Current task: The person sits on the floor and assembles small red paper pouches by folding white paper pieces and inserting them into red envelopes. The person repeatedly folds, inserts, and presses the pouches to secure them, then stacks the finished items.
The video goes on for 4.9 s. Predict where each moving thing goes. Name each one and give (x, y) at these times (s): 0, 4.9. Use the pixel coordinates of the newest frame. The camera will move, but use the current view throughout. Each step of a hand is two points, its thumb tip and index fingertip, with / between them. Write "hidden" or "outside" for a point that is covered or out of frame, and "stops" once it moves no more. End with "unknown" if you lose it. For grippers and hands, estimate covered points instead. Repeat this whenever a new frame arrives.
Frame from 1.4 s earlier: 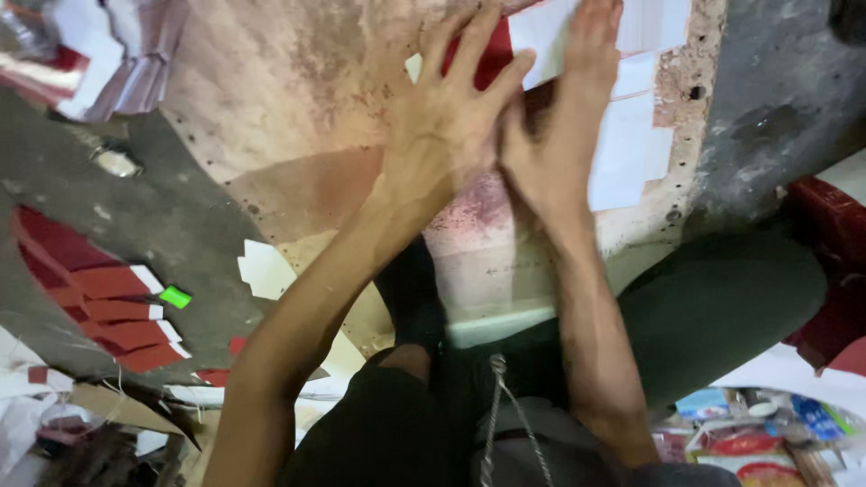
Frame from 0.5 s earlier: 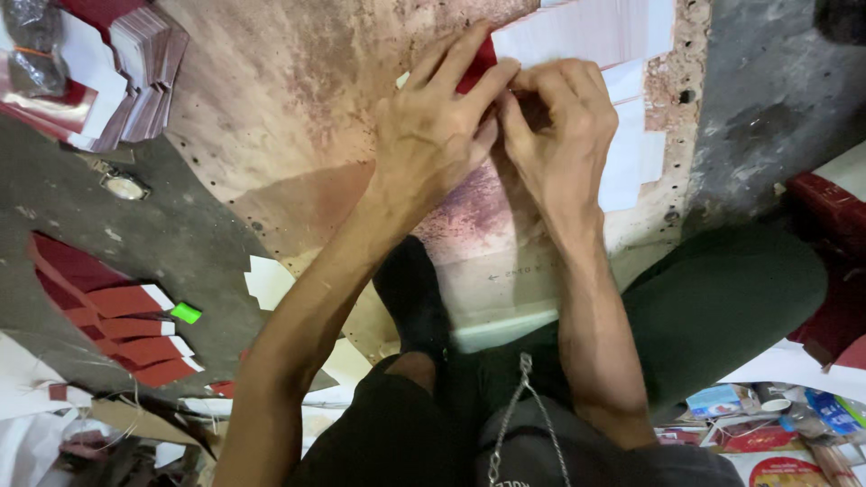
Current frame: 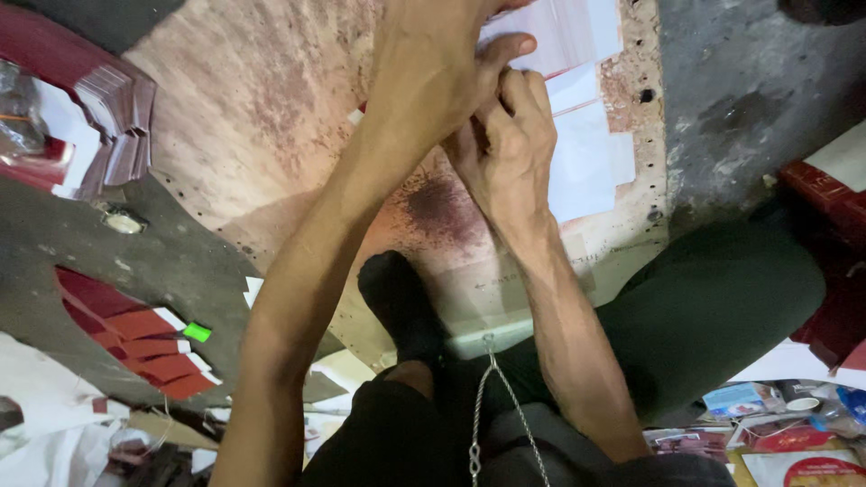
fanned stack of red and white paper blanks: (530, 41) (433, 98)
left hand: (528, 32)/outside (440, 101)/(448, 66)
right hand: (458, 115)/(466, 94) (466, 93)/(477, 92)

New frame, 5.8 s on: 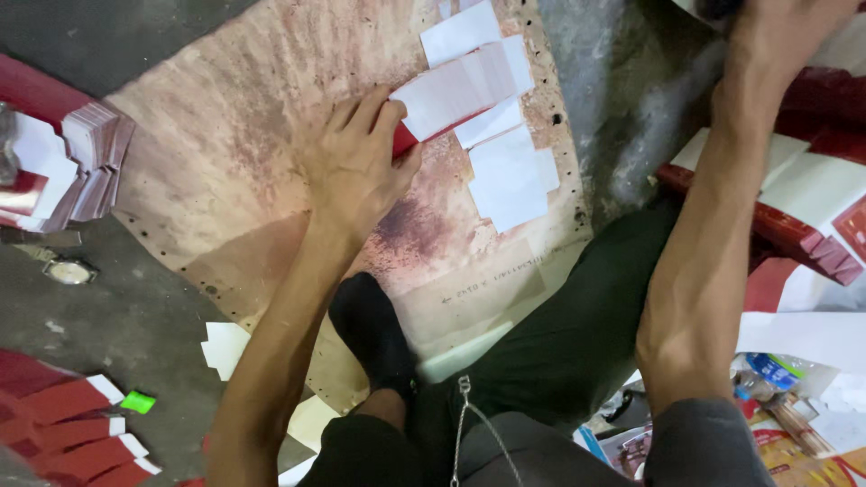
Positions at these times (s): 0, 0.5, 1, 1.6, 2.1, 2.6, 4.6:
fanned stack of red and white paper blanks: (440, 100) (440, 100) (453, 102) (409, 87) (433, 87) (418, 113) (414, 106)
round dark brush with wooden handle: (717, 9) (703, 18) (684, 30) (429, 108) (536, 74) (465, 67) (470, 79)
left hand: (418, 149)/(400, 114) (426, 151)/(402, 110) (429, 146)/(395, 90) (419, 142)/(362, 81) (418, 136)/(360, 79) (427, 145)/(368, 84) (419, 131)/(365, 85)

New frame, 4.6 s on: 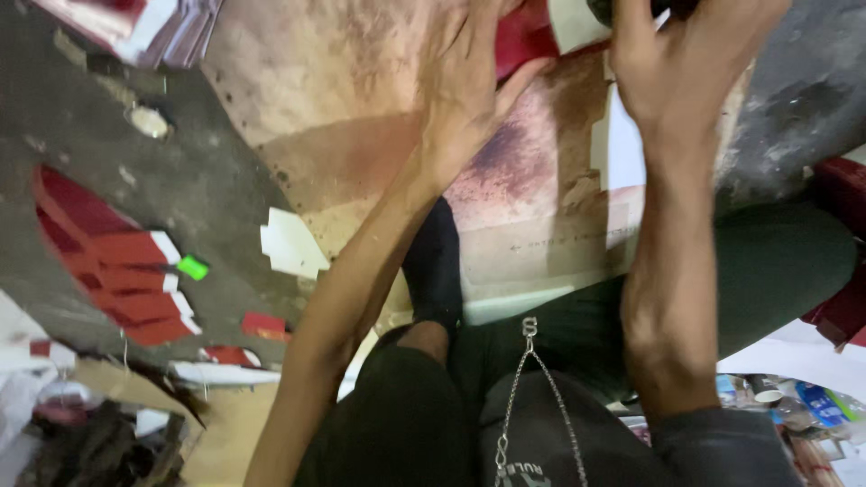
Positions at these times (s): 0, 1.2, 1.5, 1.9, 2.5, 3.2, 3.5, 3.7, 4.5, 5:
fanned stack of red and white paper blanks: (548, 30) outside (608, 19) outside (579, 108) (453, 196) (478, 173) (470, 161) (461, 194) (447, 179)
round dark brush with wooden handle: (636, 8) outside outside outside outside hidden hidden hidden hidden hidden
left hand: (539, 63)/outside outside (582, 43)/outside (560, 12)/outside (560, 151)/(549, 105) (433, 222)/(430, 198) (436, 198)/(443, 163) (437, 178)/(454, 146) (443, 223)/(442, 181) (442, 226)/(437, 185)
right hand: outside/(589, 3) (552, 78)/outside (597, 77)/outside (743, 36)/outside (596, 149)/(609, 115) (453, 211)/(475, 218) (461, 187)/(478, 187) (476, 198)/(481, 200) (492, 154)/(504, 129) (488, 159)/(497, 137)

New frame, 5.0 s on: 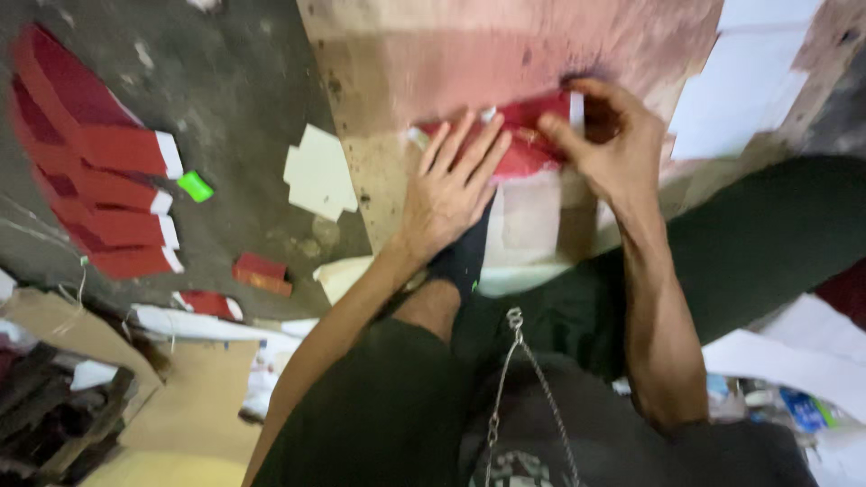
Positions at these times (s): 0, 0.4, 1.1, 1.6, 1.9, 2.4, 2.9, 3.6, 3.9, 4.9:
fanned stack of red and white paper blanks: (511, 135) (511, 135) (515, 142) (511, 158) (511, 150) (511, 159) (509, 152) (514, 158) (515, 153) (506, 149)
right hand: (562, 120)/(578, 97) (553, 117)/(572, 96) (554, 126)/(570, 104) (559, 135)/(579, 94) (553, 134)/(569, 111) (548, 146)/(564, 115) (542, 147)/(557, 118) (539, 147)/(554, 132) (545, 139)/(566, 112) (542, 132)/(560, 104)

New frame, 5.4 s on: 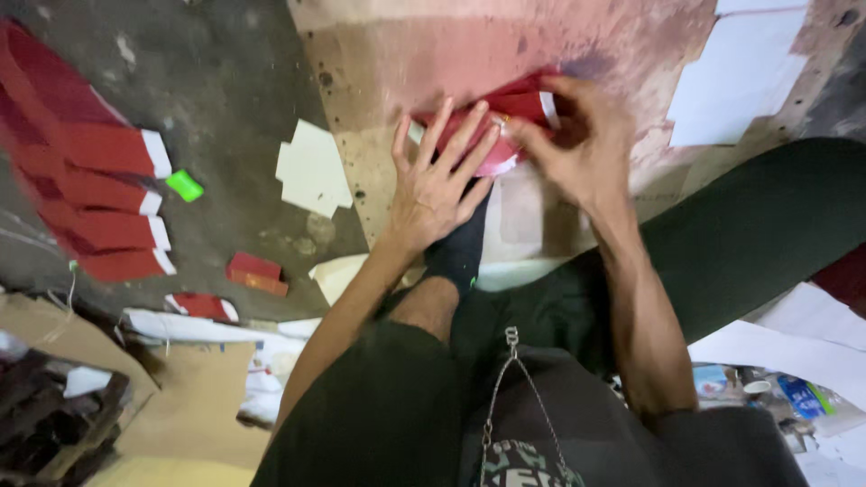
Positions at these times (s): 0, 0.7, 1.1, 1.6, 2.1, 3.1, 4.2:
left hand: (491, 185)/(494, 133) (494, 188)/(494, 134) (496, 187)/(493, 133) (491, 187)/(487, 133) (496, 183)/(486, 126) (472, 178)/(473, 131) (487, 180)/(472, 127)
right hand: (532, 120)/(550, 93) (530, 120)/(547, 99) (531, 124)/(547, 98) (522, 123)/(539, 97) (515, 118)/(535, 93) (509, 115)/(527, 92) (507, 111)/(519, 90)

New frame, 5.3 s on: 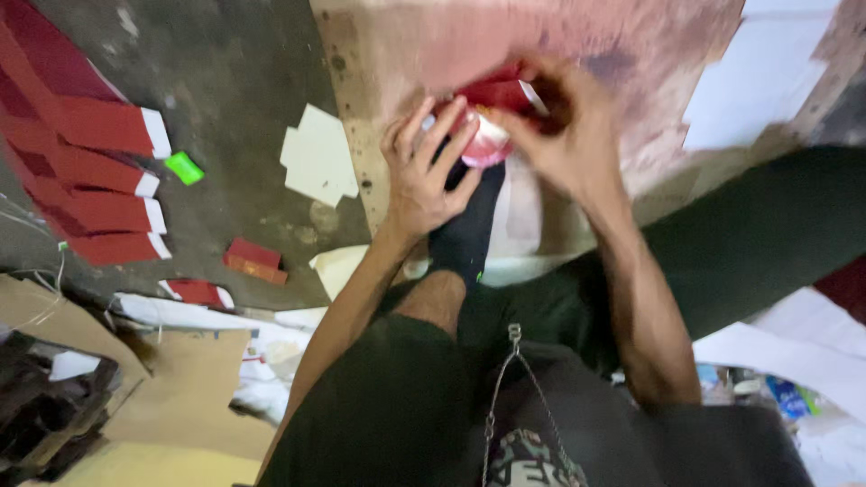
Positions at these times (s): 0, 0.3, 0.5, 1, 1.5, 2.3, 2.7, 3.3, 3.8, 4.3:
fanned stack of red and white paper blanks: (487, 119) (488, 129) (480, 121) (482, 125) (483, 121) (474, 109) (475, 132) (467, 117) (467, 114) (464, 109)
left hand: (477, 181)/(470, 136) (481, 180)/(470, 130) (484, 182)/(467, 131) (485, 179)/(466, 127) (478, 167)/(461, 114) (479, 170)/(452, 115) (484, 176)/(459, 123) (480, 172)/(455, 124) (479, 176)/(450, 126) (482, 173)/(448, 126)
right hand: (514, 124)/(535, 89) (511, 116)/(524, 89) (511, 120)/(525, 94) (510, 111)/(521, 86) (501, 101)/(520, 69) (491, 104)/(510, 72) (493, 119)/(510, 89) (485, 115)/(507, 85) (489, 113)/(500, 87) (488, 112)/(503, 80)

